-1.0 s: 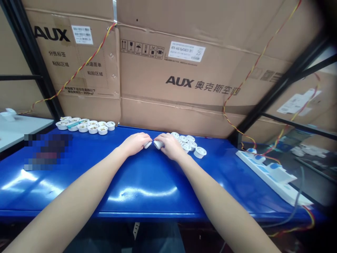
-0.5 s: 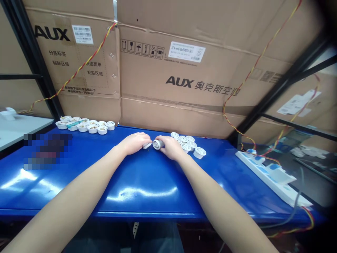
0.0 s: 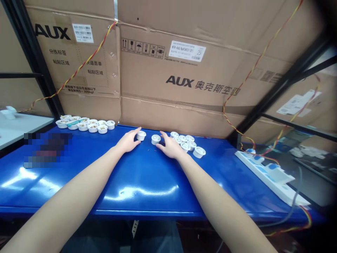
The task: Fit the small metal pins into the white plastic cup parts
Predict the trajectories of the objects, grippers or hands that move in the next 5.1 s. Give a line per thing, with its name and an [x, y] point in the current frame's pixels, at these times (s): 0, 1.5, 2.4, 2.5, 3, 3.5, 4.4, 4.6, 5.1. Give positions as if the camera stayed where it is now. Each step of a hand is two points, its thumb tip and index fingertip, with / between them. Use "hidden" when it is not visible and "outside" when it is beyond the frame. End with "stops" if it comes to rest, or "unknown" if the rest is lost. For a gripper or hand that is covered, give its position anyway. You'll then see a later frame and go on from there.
white plastic cup part: [141, 136] [147, 128] stops
white plastic cup part: [156, 139] [157, 129] stops
white plastic cup part: hidden hidden [149, 139] [147, 140] [146, 139] [150, 142] [137, 133] [139, 130] [140, 128]
white plastic cup part: hidden hidden [159, 141] [160, 142] [161, 141] [159, 145] [162, 138] [162, 135] [162, 132]
left hand: [141, 141]/[142, 130] [140, 141]/[141, 140] [146, 145]/[150, 136] [147, 145]/[148, 137] [147, 144]/[149, 136] [151, 141]/[154, 141] [137, 136]/[136, 136] [140, 137]/[139, 134] [143, 137]/[141, 132]
right hand: [157, 144]/[160, 134] [164, 144]/[167, 136] [158, 145]/[154, 136] [158, 146]/[155, 137] [161, 145]/[158, 137] [165, 145]/[154, 142] [159, 142]/[160, 145] [158, 142]/[158, 139] [156, 141]/[160, 135]

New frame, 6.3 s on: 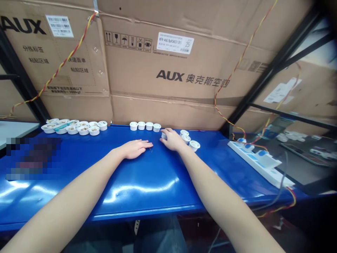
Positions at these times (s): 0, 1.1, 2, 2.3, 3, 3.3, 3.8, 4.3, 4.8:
white plastic cup part: hidden [143, 138] [144, 140] [138, 136] [133, 132] stops
white plastic cup part: hidden [153, 138] [153, 141] [156, 137] [157, 132] stops
white plastic cup part: [184, 134] [184, 134] [184, 134] [184, 134] [184, 134] [184, 134] [184, 134] [176, 134] [170, 135]
left hand: [145, 149]/[154, 147] [143, 142]/[146, 134] [145, 141]/[148, 142] [139, 140]/[139, 132] [133, 136]/[134, 135] [136, 136]/[137, 135] [137, 139]/[140, 135] [148, 151]/[158, 148] [148, 156]/[159, 152]
right hand: [161, 139]/[160, 131] [152, 143]/[151, 133] [157, 140]/[148, 139] [155, 142]/[156, 138] [154, 141]/[155, 138] [153, 141]/[153, 136] [160, 134]/[160, 133] [167, 139]/[173, 130] [166, 141]/[169, 129]

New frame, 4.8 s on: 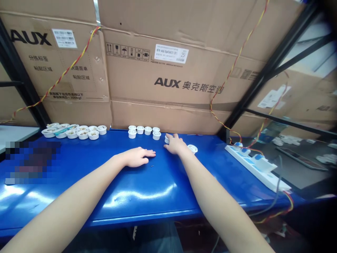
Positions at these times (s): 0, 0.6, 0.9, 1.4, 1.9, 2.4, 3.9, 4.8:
white plastic cup part: [167, 139] [146, 143] [142, 143] [143, 142] [142, 145] [143, 145] [140, 134] [140, 134]
white plastic cup part: hidden [154, 145] [152, 144] [154, 141] [151, 145] [152, 146] [149, 135] [149, 135]
white plastic cup part: [193, 149] [193, 149] [193, 149] [193, 149] [193, 149] [193, 149] [193, 149] [165, 148]
left hand: [146, 160]/[157, 157] [141, 147]/[147, 136] [144, 147]/[143, 140] [144, 148]/[145, 138] [142, 145]/[147, 145] [141, 145]/[147, 145] [140, 148]/[148, 145] [154, 163]/[159, 161]
right hand: [165, 145]/[167, 133] [153, 149]/[146, 138] [151, 150]/[149, 137] [153, 147]/[151, 138] [156, 146]/[148, 144] [155, 146]/[147, 144] [175, 140]/[181, 136] [161, 152]/[161, 143]

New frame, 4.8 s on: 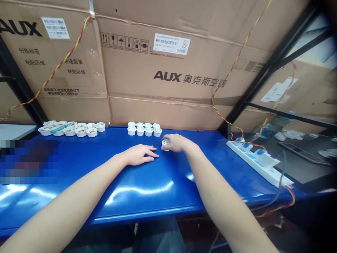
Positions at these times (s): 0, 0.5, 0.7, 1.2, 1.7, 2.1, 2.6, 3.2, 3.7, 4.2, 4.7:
white plastic cup part: [166, 144] [159, 143] [157, 141] [154, 143] [160, 140] [167, 136] [167, 134] [164, 139] [141, 138] [137, 137] [139, 141]
left hand: [154, 159]/[159, 157] [153, 159]/[154, 161] [153, 155]/[154, 156] [141, 145]/[145, 146] [149, 153]/[153, 147] [153, 155]/[156, 148] [138, 141]/[141, 141] [143, 147]/[149, 142] [145, 142]/[147, 128] [143, 141]/[142, 129] [145, 147]/[143, 138]
right hand: [162, 148]/[162, 140] [157, 150]/[155, 137] [156, 148]/[154, 140] [159, 145]/[149, 142] [160, 147]/[158, 139] [164, 139]/[171, 137] [166, 135]/[172, 134] [160, 139]/[163, 136] [143, 140]/[147, 139] [154, 149]/[152, 148] [151, 149]/[150, 150]

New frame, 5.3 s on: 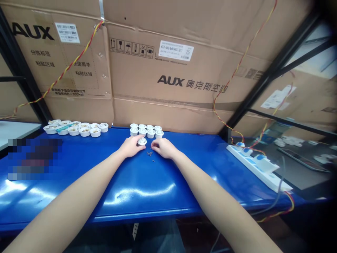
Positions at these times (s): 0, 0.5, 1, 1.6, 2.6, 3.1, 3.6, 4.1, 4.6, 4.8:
white plastic cup part: [134, 131] [134, 131] [134, 131] [134, 131] [134, 131] [134, 131] [134, 134] [139, 141] stops
white plastic cup part: [142, 142] [144, 139] [147, 141] [147, 141] [128, 139] [114, 129] [113, 137] stops
small metal pin: [152, 147] [154, 137] [150, 140] [149, 139] hidden hidden hidden hidden hidden hidden
small metal pin: hidden hidden hidden hidden hidden hidden [153, 160] [151, 147] [149, 141] [150, 139]
left hand: [145, 147]/[145, 135] [145, 145]/[147, 136] [150, 148]/[151, 137] [150, 147]/[150, 136] [131, 144]/[133, 133] [124, 136]/[126, 132] [134, 139]/[135, 132] [145, 142]/[146, 140] [149, 142]/[149, 143] [149, 143]/[148, 137]
right hand: [153, 148]/[151, 149] [154, 139]/[154, 143] [151, 140]/[150, 141] [150, 139]/[148, 140] [155, 164]/[152, 161] [154, 162]/[152, 161] [154, 162]/[152, 161] [152, 151]/[152, 152] [149, 141]/[150, 144] [149, 140]/[151, 142]

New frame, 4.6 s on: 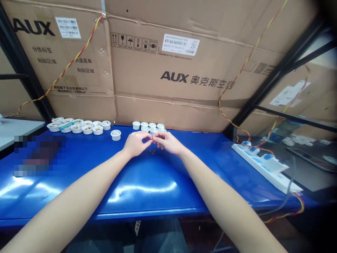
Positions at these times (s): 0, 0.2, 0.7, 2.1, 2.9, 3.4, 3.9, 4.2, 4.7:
white plastic cup part: [142, 137] [141, 137] [141, 135] [151, 140] [135, 134] [129, 135] [123, 135] stops
white plastic cup part: [162, 131] [162, 131] hidden hidden [165, 134] [163, 137] [152, 138] [143, 132] [144, 132]
left hand: [152, 140]/[152, 141] [152, 141]/[151, 135] [144, 141]/[144, 131] [154, 145]/[155, 135] [141, 138]/[138, 137] [130, 132]/[131, 128] [153, 143]/[154, 130] [146, 136]/[145, 125] [147, 137]/[146, 126]
right hand: [152, 139]/[153, 142] [153, 138]/[154, 140] [155, 136]/[155, 139] [159, 129]/[156, 137] [163, 138]/[165, 136] [159, 140]/[163, 133] [149, 142]/[152, 133] [150, 148]/[151, 148] [150, 151]/[150, 152]

